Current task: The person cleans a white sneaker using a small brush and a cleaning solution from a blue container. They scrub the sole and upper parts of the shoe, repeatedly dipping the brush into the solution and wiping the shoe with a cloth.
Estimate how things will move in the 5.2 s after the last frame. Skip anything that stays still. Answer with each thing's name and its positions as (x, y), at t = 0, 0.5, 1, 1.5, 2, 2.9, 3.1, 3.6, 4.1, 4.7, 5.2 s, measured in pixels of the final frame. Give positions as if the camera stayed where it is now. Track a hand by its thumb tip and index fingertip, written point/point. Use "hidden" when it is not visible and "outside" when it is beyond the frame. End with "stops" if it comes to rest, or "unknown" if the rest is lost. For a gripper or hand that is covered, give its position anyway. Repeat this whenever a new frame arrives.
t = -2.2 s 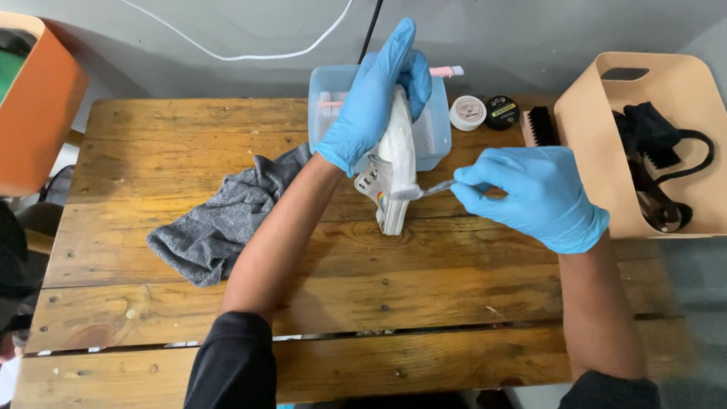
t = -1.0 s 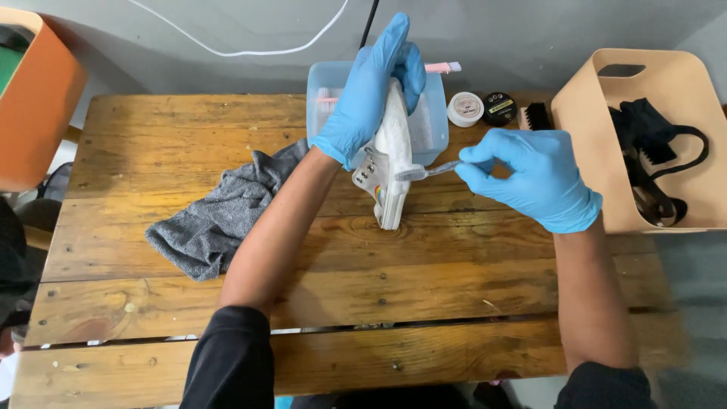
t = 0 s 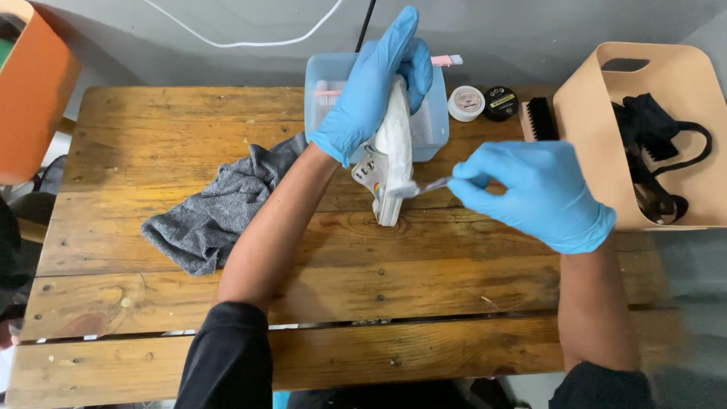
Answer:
white sneaker: (392, 153) (395, 152) (413, 165) (416, 169) (427, 165) (427, 152) (430, 160) (384, 228) stops
small clear gray toothbrush: (435, 185) (439, 175) (478, 171) (568, 118) (577, 128) (463, 162) (482, 134) (450, 155) (431, 177) (416, 198) (419, 195)
left hand: (413, 13)/(423, 92) (414, 15)/(424, 94) (457, 52)/(445, 118) (454, 185)/(444, 105) (429, 146)/(481, 100) (467, 167)/(445, 102) (459, 182)/(434, 64) (417, 211)/(380, 164) (410, 213)/(387, 172) (410, 223)/(388, 168) (410, 224)/(387, 166)
right hand: (456, 169)/(470, 184) (467, 159)/(478, 175) (507, 160)/(506, 166) (599, 132)/(594, 141) (601, 135)/(597, 137) (488, 146)/(489, 160) (514, 123)/(507, 139) (463, 163)/(464, 178) (444, 178)/(448, 184) (428, 195)/(434, 202) (434, 191)/(441, 201)

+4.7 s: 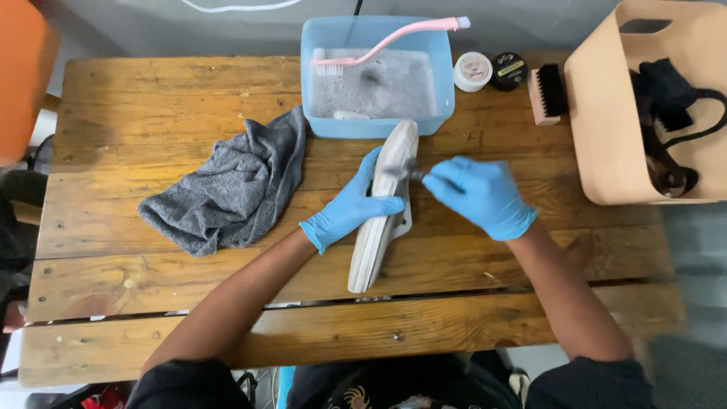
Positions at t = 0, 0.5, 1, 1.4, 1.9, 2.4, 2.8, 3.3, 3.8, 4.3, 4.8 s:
white sneaker: (384, 211) (384, 208) (387, 211) (387, 211) (386, 209) (382, 203) (377, 198) stops
small clear gray toothbrush: (418, 175) (422, 172) (415, 183) (438, 152) (433, 162) (456, 99) (392, 63) (448, 105) (444, 126) (418, 166) (419, 166)
left hand: (412, 201)/(389, 144) (413, 202)/(388, 141) (420, 201)/(389, 142) (420, 201)/(389, 141) (416, 199)/(388, 141) (405, 194)/(385, 137) (396, 194)/(383, 136) (396, 197)/(383, 137) stops
right hand: (431, 172)/(437, 179) (437, 168)/(444, 177) (430, 174)/(441, 185) (452, 151)/(458, 159) (444, 159)/(449, 166) (467, 112)/(470, 100) (413, 59)/(417, 63) (468, 111)/(466, 104) (466, 132)/(463, 120) (439, 167)/(432, 155) (445, 165)/(433, 160)

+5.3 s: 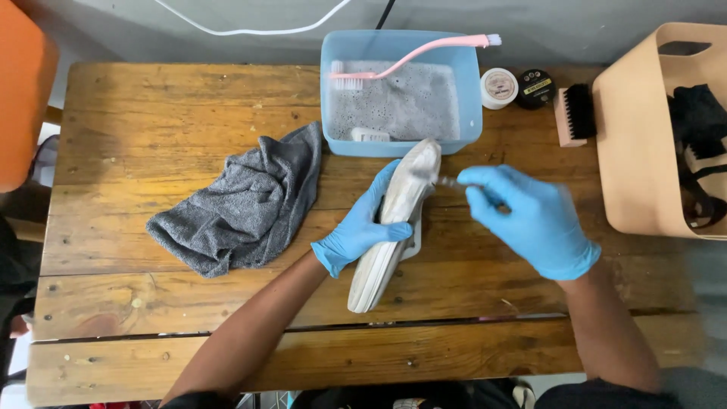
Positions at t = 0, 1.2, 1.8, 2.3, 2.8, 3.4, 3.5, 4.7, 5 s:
small clear gray toothbrush: (449, 182) (464, 163) (427, 213) (443, 198) (467, 155) (418, 92) (437, 87) (450, 156) (457, 150)
left hand: (414, 232)/(405, 159) (415, 232)/(405, 159) (411, 225)/(402, 157) (413, 227)/(403, 160) (408, 222)/(402, 159) (389, 213)/(409, 192) (387, 212)/(414, 186) (418, 227)/(404, 156) (420, 229)/(402, 156)
right hand: (472, 186)/(465, 181) (490, 168)/(480, 162) (451, 212)/(451, 216) (473, 198)/(463, 199) (491, 165)/(489, 161) (446, 92)/(453, 105) (467, 91)/(456, 83) (471, 167)/(460, 146) (484, 164)/(470, 148)

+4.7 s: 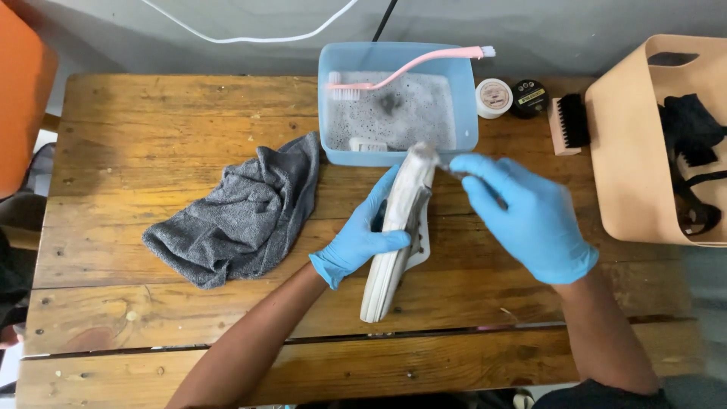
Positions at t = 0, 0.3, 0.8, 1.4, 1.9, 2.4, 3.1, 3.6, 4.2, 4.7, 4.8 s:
white sneaker: (398, 231) (402, 232) (396, 231) (445, 174) (495, 199) (477, 193) (436, 186) (429, 186) (419, 186) (427, 183) (427, 186)
small clear gray toothbrush: (446, 166) (453, 160) (435, 192) (612, 110) (603, 150) (560, 161) (545, 144) (544, 143) (502, 191) (528, 156) (503, 178)
left hand: (415, 237)/(400, 166) (418, 239)/(398, 166) (403, 229)/(401, 166) (458, 157)/(467, 112) (554, 232)/(539, 72) (526, 216)/(510, 76) (454, 201)/(448, 64) (451, 199)/(434, 62) (442, 208)/(430, 66) (449, 194)/(438, 70) (441, 194)/(435, 74)
right hand: (467, 177)/(456, 156) (480, 174)/(466, 157) (458, 196)/(439, 180) (635, 142)/(642, 109) (642, 164)/(639, 150) (600, 160)/(591, 156) (573, 152)/(566, 145) (572, 154)/(566, 143) (541, 197)/(526, 187) (561, 172)/(552, 159) (532, 193)/(525, 176)

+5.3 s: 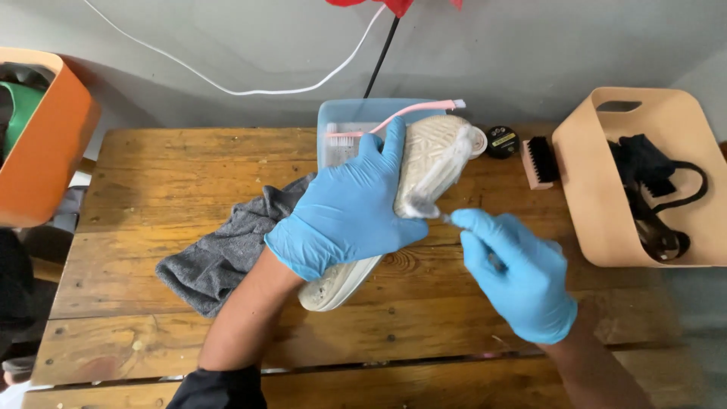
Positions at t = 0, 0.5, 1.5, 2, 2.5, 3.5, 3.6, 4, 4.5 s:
white sneaker: (398, 211) (401, 213) (403, 223) (404, 220) (402, 222) (347, 250) (348, 267) (382, 266) (382, 266)
small clear gray toothbrush: (445, 217) (454, 215) (474, 197) (481, 206) (495, 178) (396, 148) (394, 153) (436, 156) (439, 194)
left hand: (426, 222)/(408, 118) (425, 223)/(405, 127) (429, 231)/(409, 134) (425, 227)/(411, 137) (423, 225)/(405, 136) (375, 238)/(363, 178) (373, 248)/(369, 196) (404, 266)/(376, 200) (400, 265)/(380, 200)
right hand: (478, 222)/(461, 213) (484, 222)/(466, 214) (502, 206)/(501, 195) (511, 208)/(497, 206) (514, 188)/(507, 178) (414, 152)/(401, 156) (417, 148)/(410, 157) (457, 166)/(455, 167) (459, 207)/(448, 195)

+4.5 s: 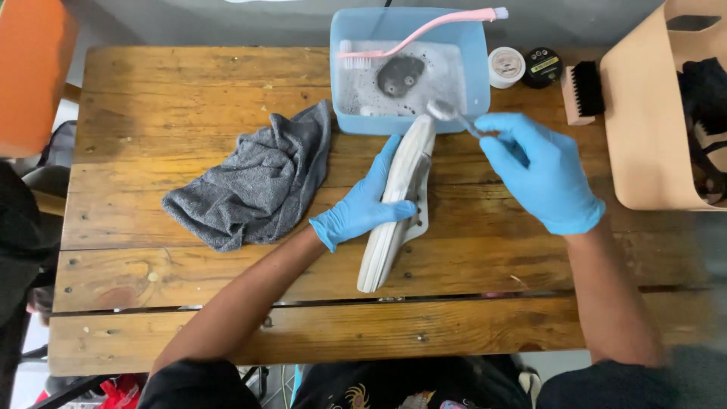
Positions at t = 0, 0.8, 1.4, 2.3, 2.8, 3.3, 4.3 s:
small clear gray toothbrush: (468, 125) (461, 157) (445, 179) (451, 176) (449, 164) (460, 147) (435, 66)
right hand: (490, 139)/(479, 126) (479, 165)/(476, 167) (468, 175)/(473, 191) (467, 180)/(472, 188) (468, 168)/(472, 183) (478, 150)/(479, 163) (453, 63)/(467, 77)

